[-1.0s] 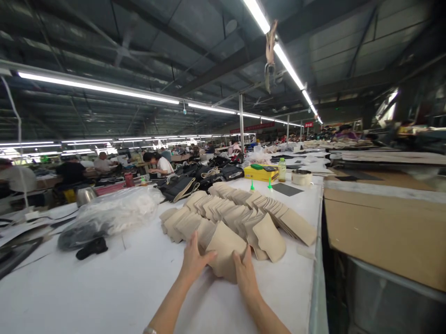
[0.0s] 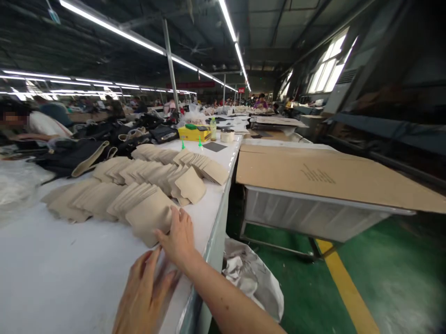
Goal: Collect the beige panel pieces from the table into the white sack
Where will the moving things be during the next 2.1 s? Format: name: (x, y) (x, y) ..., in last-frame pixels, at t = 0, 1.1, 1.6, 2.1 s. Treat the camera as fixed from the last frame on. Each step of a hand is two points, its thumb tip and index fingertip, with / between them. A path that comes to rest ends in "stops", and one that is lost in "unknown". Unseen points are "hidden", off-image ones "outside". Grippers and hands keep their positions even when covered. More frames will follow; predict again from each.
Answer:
white woven sack: (251, 278) hidden (257, 271) (297, 272)
left hand: (168, 271)/(160, 249) (204, 253)/(208, 227) (205, 252)/(208, 225) (202, 257)/(204, 231)

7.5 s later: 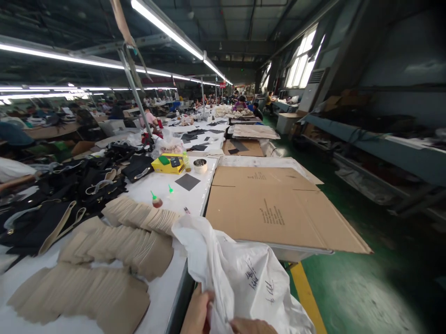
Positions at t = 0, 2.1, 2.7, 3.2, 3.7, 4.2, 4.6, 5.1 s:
white woven sack: (240, 283) (243, 284) (271, 284) (274, 275) (239, 273) (229, 265) (216, 259) (230, 269)
right hand: outside/(232, 327) (244, 260)/(252, 267) (288, 261)/(278, 268) (285, 247)/(278, 235) (300, 316)/(287, 307) (258, 276)/(249, 251) (222, 242)/(220, 242) (239, 221)/(242, 221)

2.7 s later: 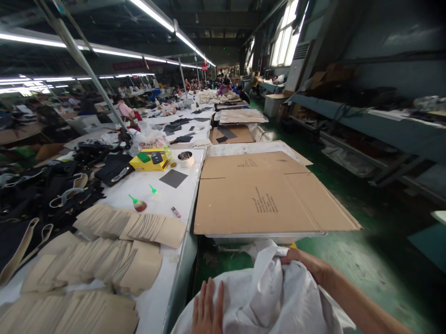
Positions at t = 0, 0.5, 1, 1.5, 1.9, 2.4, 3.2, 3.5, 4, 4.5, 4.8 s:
white woven sack: (265, 299) (264, 293) (228, 286) (218, 289) (208, 283) (227, 282) (230, 276) (229, 271) (233, 258) (221, 263) (223, 276)
left hand: (228, 313)/(223, 283) (223, 272)/(229, 273) (175, 247)/(180, 250) (179, 243)/(191, 249) (158, 238)/(159, 232) outside/(179, 331) (202, 314)/(204, 315) (203, 286)/(203, 290) (226, 284)/(229, 289) unknown
right hand: (282, 265)/(272, 273) (279, 249)/(270, 235) (297, 311)/(284, 302) (250, 284)/(239, 256) (209, 247)/(207, 247) (228, 218)/(232, 218) (246, 236)/(250, 233) (256, 246)/(260, 246) (258, 246)/(247, 228) (229, 237)/(221, 229) (217, 247)/(214, 241)

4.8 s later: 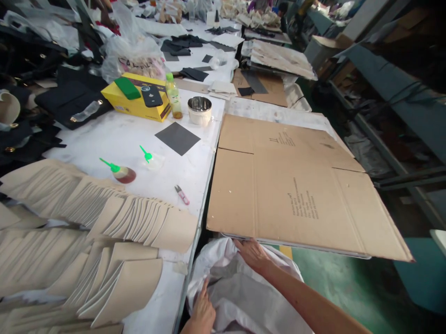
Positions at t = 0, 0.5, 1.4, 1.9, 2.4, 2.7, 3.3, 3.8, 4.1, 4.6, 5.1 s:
white woven sack: (240, 289) (242, 291) (219, 255) stops
left hand: (212, 313)/(212, 313) (210, 314)/(214, 316) (108, 290)/(123, 272) outside outside outside outside outside outside outside outside
right hand: (237, 252)/(233, 242) (246, 257)/(237, 244) (188, 247)/(190, 231) (142, 315)/(138, 297) outside outside outside outside outside outside outside

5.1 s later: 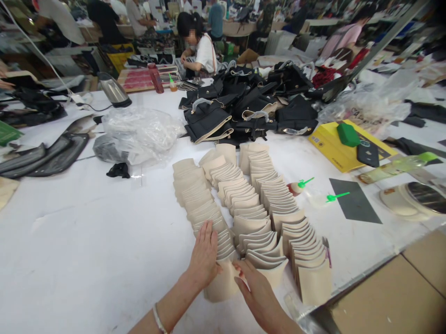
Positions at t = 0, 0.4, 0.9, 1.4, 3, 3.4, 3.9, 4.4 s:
thick bunch of beige panels: (222, 258) (226, 265) (222, 293) outside hidden hidden hidden hidden
left hand: (217, 268)/(218, 235) (214, 286)/(223, 249) (207, 314)/(216, 298) outside (208, 241)/(207, 223) (207, 239)/(205, 224) (205, 233)/(202, 212) (206, 229)/(206, 214)
right hand: (240, 277)/(231, 266) (236, 285)/(236, 243) (237, 314)/(226, 280) outside unknown

